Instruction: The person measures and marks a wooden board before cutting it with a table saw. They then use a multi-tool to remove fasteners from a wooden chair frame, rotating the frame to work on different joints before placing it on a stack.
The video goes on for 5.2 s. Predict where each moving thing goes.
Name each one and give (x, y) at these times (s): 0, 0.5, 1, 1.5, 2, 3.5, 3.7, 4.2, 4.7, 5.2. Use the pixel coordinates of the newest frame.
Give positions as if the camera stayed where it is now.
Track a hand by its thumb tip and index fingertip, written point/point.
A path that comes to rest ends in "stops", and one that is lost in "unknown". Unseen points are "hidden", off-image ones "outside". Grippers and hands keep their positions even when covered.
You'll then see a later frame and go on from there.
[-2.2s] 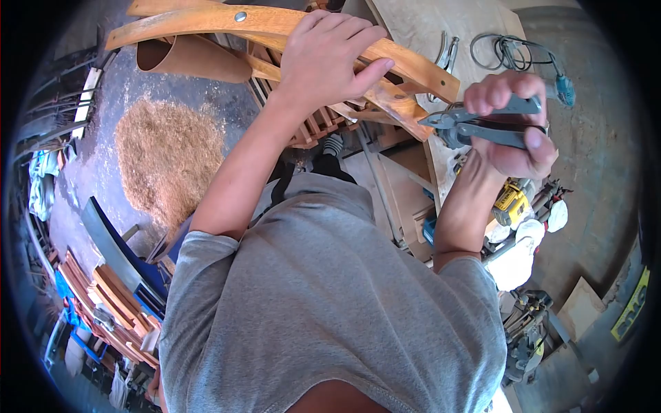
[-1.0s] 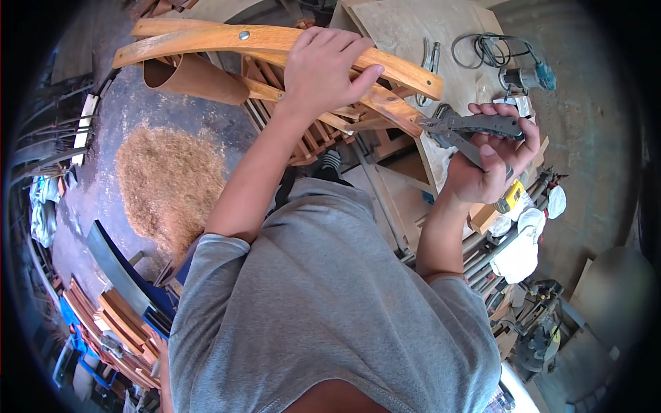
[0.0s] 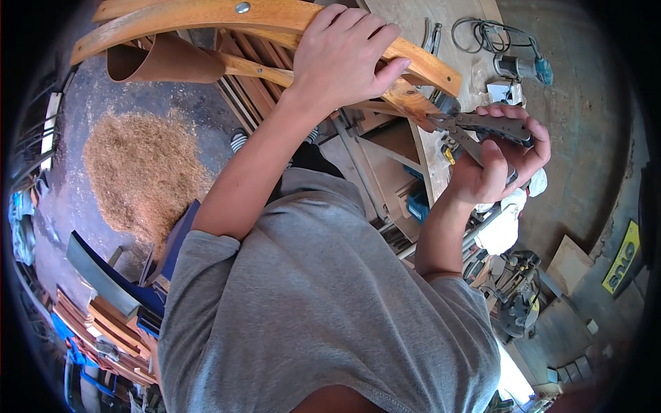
grey metal multi-tool pliers: (474, 132) (474, 130) (474, 131) (486, 139) (495, 150) (478, 138) stops
wooden folding chair frame: (291, 41) (292, 42) (293, 44) (292, 42) (300, 45) (312, 55) stops
left hand: (403, 57)/(390, 31) (404, 59)/(388, 34) (406, 58)/(390, 38) (403, 61)/(385, 34) (409, 74)/(398, 37) (405, 77)/(400, 40) (406, 77)/(398, 40) (407, 78)/(399, 40) (406, 80)/(399, 42) (409, 76)/(396, 38)
right hand: (489, 145)/(536, 120) (492, 144)/(534, 114) (496, 145)/(532, 119) (521, 164)/(554, 137) (542, 176)/(552, 141) (513, 161)/(534, 139) (513, 160)/(536, 137) (509, 150)/(545, 129) (506, 159)/(545, 128) (506, 160)/(546, 134)

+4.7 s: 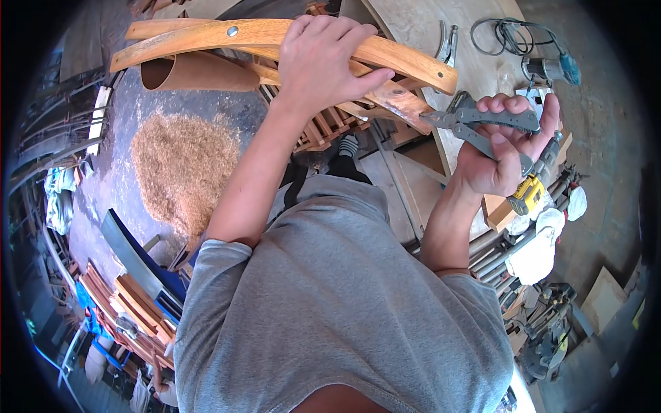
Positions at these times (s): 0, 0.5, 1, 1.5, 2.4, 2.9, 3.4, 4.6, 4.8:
grey metal multi-tool pliers: (476, 126) (474, 125) (477, 119) (489, 133) (446, 122) (437, 128) stops
wooden folding chair frame: (289, 56) (292, 54) (295, 52) (303, 50) (321, 51) (298, 47) (288, 47) (283, 43) (283, 43)
left hand: (388, 70)/(371, 33) (389, 65)/(370, 31) (390, 64)/(370, 30) (387, 65)/(376, 30) (391, 66)/(385, 31) (394, 62)/(384, 27) stops
right hand: (503, 143)/(550, 101) (506, 146)/(554, 110) (521, 141)/(560, 101) (468, 136)/(473, 100) (426, 116)/(429, 103) (425, 109)/(427, 97) (428, 108)/(429, 97) stops

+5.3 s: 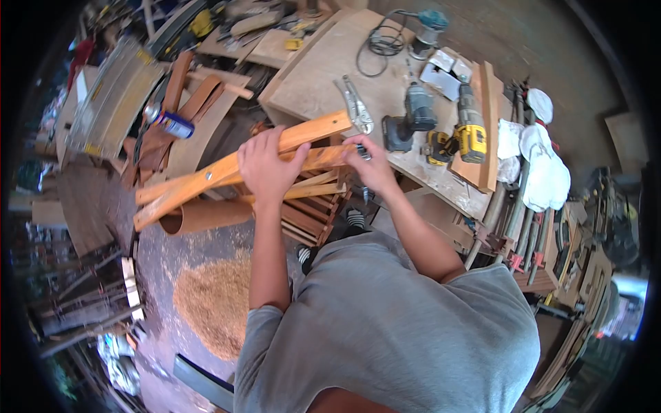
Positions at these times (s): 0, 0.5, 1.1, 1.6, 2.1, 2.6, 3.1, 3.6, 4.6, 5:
wooden folding chair frame: (246, 176) (262, 166) (270, 169) (274, 178) (274, 183) (273, 183) (273, 183) (252, 173) (232, 186) (230, 183)
left hand: (305, 144)/(283, 129) (308, 145)/(288, 129) (311, 148)/(293, 130) (310, 152)/(293, 134) (311, 155)/(294, 137) (311, 155)/(291, 136) (310, 155)/(290, 137) (308, 151)/(288, 131) (300, 153)/(276, 135) (299, 153)/(276, 135)
right hand: (345, 155)/(345, 147) (347, 156)/(348, 145) (348, 161)/(351, 149) (348, 165)/(353, 155) (349, 166)/(354, 157) (351, 171)/(353, 157) (351, 170)/(355, 159) (348, 163)/(349, 152) stops

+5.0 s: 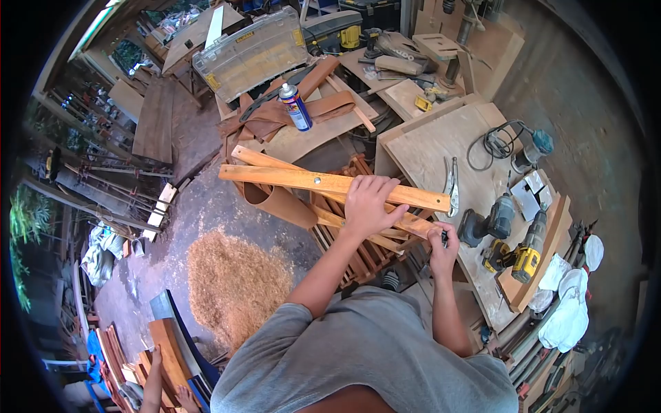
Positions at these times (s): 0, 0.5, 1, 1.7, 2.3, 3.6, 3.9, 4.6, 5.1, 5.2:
grey metal multi-tool pliers: (444, 239) (443, 241) (445, 239) (446, 261) (463, 261) (452, 225) (451, 225) (448, 221) stops
right hand: (432, 231)/(435, 226) (432, 232)/(434, 227) (432, 231)/(434, 227) (457, 244)/(459, 232) (492, 254)/(492, 228) (460, 224)/(472, 195) (458, 223)/(468, 194) (450, 218)/(463, 189) stops

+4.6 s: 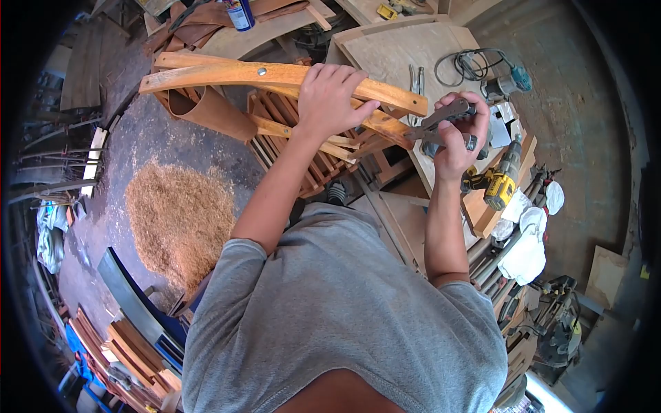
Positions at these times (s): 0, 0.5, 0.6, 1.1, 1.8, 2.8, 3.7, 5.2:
grey metal multi-tool pliers: (441, 126) (440, 127) (439, 127) (442, 124) (445, 125) (432, 113) (432, 113) (434, 101)
right hand: (444, 123)/(463, 93) (443, 123)/(462, 95) (442, 121)/(462, 95) (449, 121)/(468, 89) (450, 131)/(473, 89) (430, 104)/(441, 71) (430, 103)/(441, 70) (444, 104)/(436, 65)

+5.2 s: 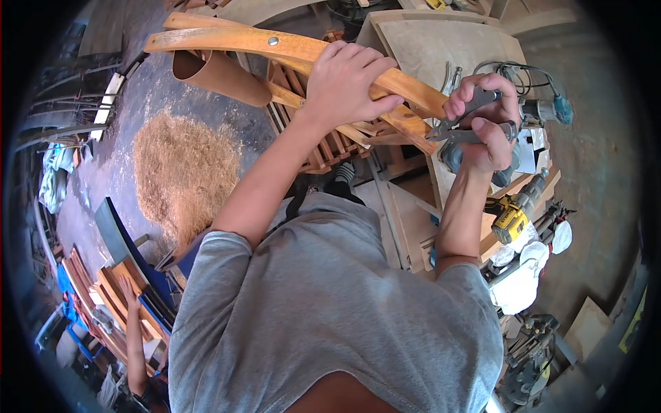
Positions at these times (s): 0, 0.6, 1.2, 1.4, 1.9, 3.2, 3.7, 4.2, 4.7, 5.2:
grey metal multi-tool pliers: (467, 122) (465, 117) (468, 114) (468, 117) (464, 120) (464, 123) (466, 121) (467, 126) (471, 136) (463, 135)
right hand: (479, 129)/(481, 79) (486, 124)/(475, 75) (493, 118)/(477, 76) (491, 121)/(480, 71) (483, 126)/(470, 64) (486, 130)/(485, 84) (488, 125)/(492, 83) (497, 122)/(504, 90) (501, 135)/(517, 114) (491, 145)/(515, 116)

